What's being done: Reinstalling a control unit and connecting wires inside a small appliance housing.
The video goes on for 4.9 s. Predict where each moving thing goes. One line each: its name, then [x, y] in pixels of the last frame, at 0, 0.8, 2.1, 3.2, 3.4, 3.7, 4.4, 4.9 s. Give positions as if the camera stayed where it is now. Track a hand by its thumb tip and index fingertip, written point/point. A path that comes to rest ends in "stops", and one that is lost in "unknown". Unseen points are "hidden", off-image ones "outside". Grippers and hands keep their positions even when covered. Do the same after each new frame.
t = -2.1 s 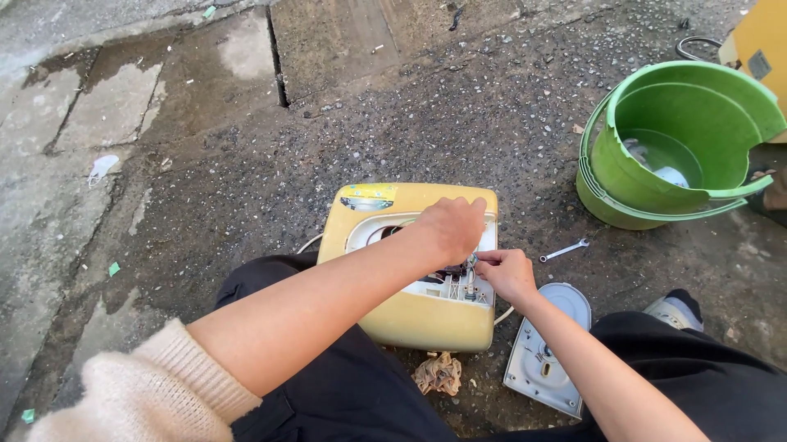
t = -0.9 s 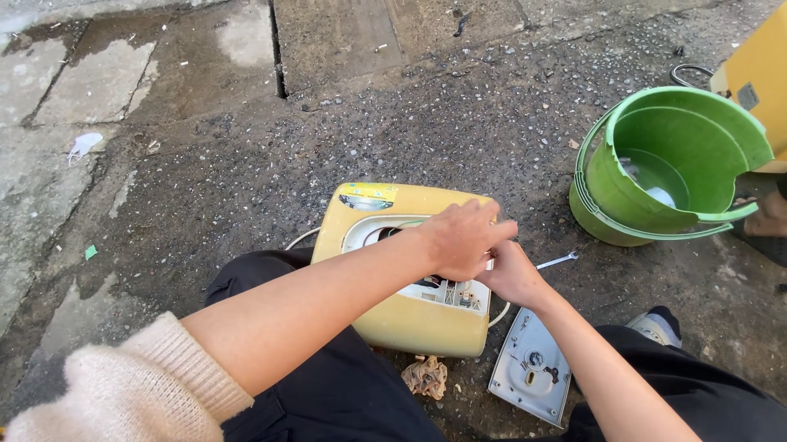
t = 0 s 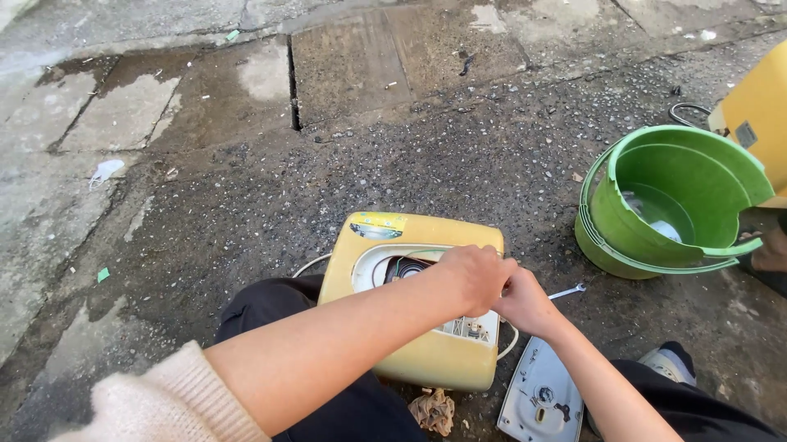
screwdriver with black and orange handle: hidden hidden hidden [381, 250] [352, 208] [345, 205] [372, 213] [422, 199]
left hand: [498, 282]/[495, 276] [497, 284]/[503, 277] [484, 262]/[481, 267] [362, 270]/[356, 253] [333, 234]/[337, 233] [330, 226]/[337, 230] [355, 235]/[361, 236] [406, 217]/[410, 222]
right hand: [475, 297]/[479, 277] [478, 299]/[480, 287] [504, 305]/[503, 290] [565, 358]/[563, 354] [562, 424]/[560, 423] outside [525, 424]/[529, 426] [533, 317]/[531, 318]

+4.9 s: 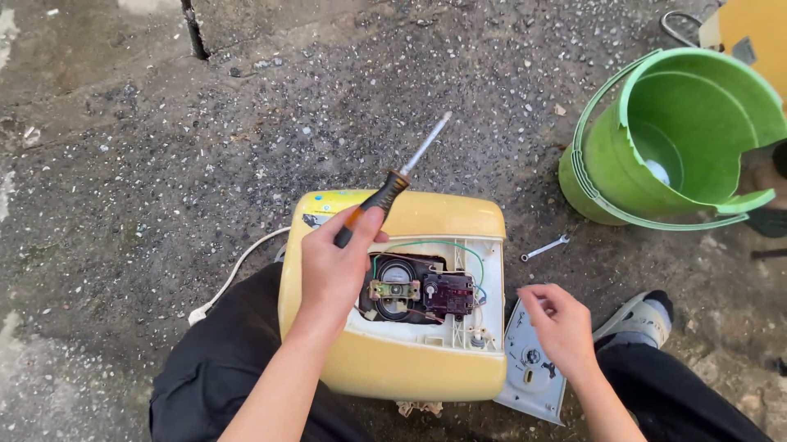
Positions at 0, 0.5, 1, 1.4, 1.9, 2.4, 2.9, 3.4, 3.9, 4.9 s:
screwdriver with black and orange handle: [393, 184] [367, 167] [379, 171] [410, 251] [416, 271] [431, 274] hidden hidden hidden hidden
left hand: [373, 217]/[378, 215] [349, 195]/[351, 195] [360, 200]/[363, 199] [408, 252]/[389, 239] [417, 273]/[400, 260] [428, 277]/[410, 262] [452, 260]/[440, 241] [494, 251]/[497, 242] [501, 241]/[468, 235] [494, 256]/[508, 223]
right hand: [526, 300]/[523, 298] [475, 283]/[479, 296] [477, 281]/[481, 289] [475, 280]/[476, 290] [486, 303]/[485, 286] [490, 297]/[483, 280] [494, 296]/[478, 278] [491, 294]/[476, 299] [491, 294]/[469, 280] [476, 274]/[468, 263]

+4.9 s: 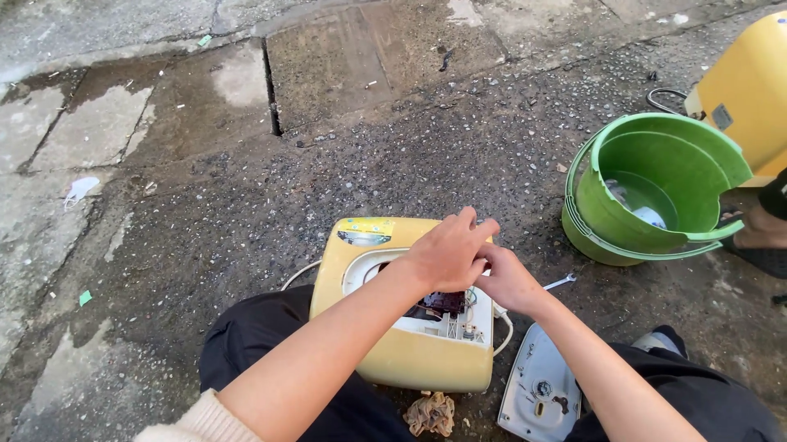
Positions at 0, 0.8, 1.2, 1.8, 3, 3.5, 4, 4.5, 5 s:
left hand: [475, 257]/[483, 231] [474, 253]/[477, 246] [488, 257]/[492, 255] [483, 249]/[483, 247] [454, 246]/[449, 249] [475, 281]/[473, 274] [476, 253]/[468, 247] [467, 255]/[464, 246] [478, 255]/[479, 249]
right hand: [464, 276]/[459, 268] [460, 278]/[465, 259] [468, 279]/[474, 263] [468, 278]/[467, 261] [481, 302]/[469, 294] [478, 290]/[480, 302] [478, 296]/[468, 291] [479, 293]/[470, 288] [480, 300]/[471, 290]

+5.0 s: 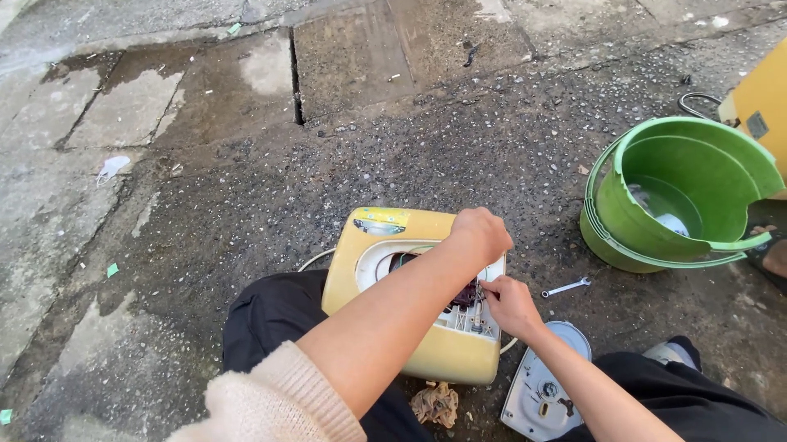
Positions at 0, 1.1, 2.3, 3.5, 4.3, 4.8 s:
screwdriver with black and orange handle: hidden hidden [327, 190] [293, 241] [381, 249] [383, 227]
small black cable clamp: hidden hidden [538, 374] [541, 393] [573, 335] [506, 309]
left hand: [490, 249]/[491, 243] [498, 245]/[495, 247] [311, 204]/[333, 216] [293, 235]/[305, 230] [386, 269]/[366, 270] [391, 269]/[400, 241]
right hand: [489, 293]/[480, 284] [492, 296]/[483, 297] [486, 315]/[487, 317] [535, 403]/[541, 404] [571, 351]/[575, 345] [525, 322]/[509, 316]

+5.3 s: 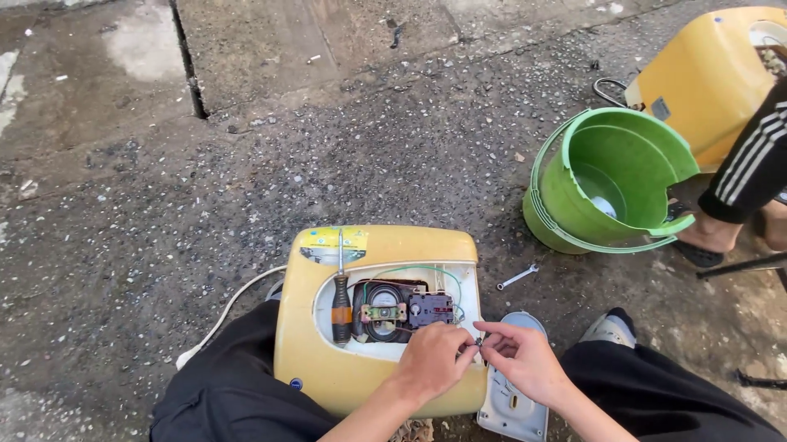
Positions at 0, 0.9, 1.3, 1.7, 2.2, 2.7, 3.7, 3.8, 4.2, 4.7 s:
screwdriver with black and orange handle: [341, 289] [341, 289] [341, 289] [341, 289] [341, 289] [341, 289] [341, 289] [341, 289] [348, 274] [442, 326]
small black cable clamp: [477, 341] [490, 338] [480, 347] [470, 355] [472, 359] [474, 362] [466, 350] [465, 349] [462, 345] [467, 352]
left hand: [473, 350]/[466, 349] [478, 348]/[479, 349] [471, 338]/[466, 343] [465, 344]/[459, 343] [458, 349]/[455, 342] [461, 343]/[452, 344] [454, 354]/[453, 338] [449, 343]/[450, 332] [360, 296]/[339, 296] [417, 338]/[414, 315]
right hand: [489, 353]/[476, 331] [489, 353]/[482, 352] [492, 357]/[486, 355] [496, 347]/[490, 342] [481, 347]/[475, 345] [479, 348]/[474, 348] [473, 350]/[469, 349] [474, 341]/[474, 339] [476, 347]/[472, 338] [481, 351]/[470, 338]

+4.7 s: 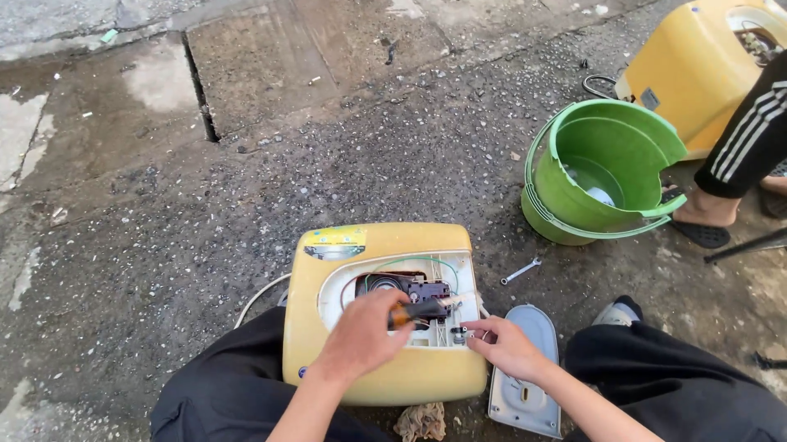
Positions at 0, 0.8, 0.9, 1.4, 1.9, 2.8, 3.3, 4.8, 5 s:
screwdriver with black and orange handle: [424, 309] [437, 309] [438, 309] [443, 311] [442, 310] [440, 303] [438, 305] [439, 290] [475, 323]
left hand: [406, 327]/[402, 306] [453, 323]/[444, 299] [454, 326]/[446, 300] [457, 324]/[449, 301] [461, 324]/[449, 303] [457, 311]/[440, 295] [454, 314]/[439, 297] [455, 297]/[435, 281] [481, 333]/[473, 310]

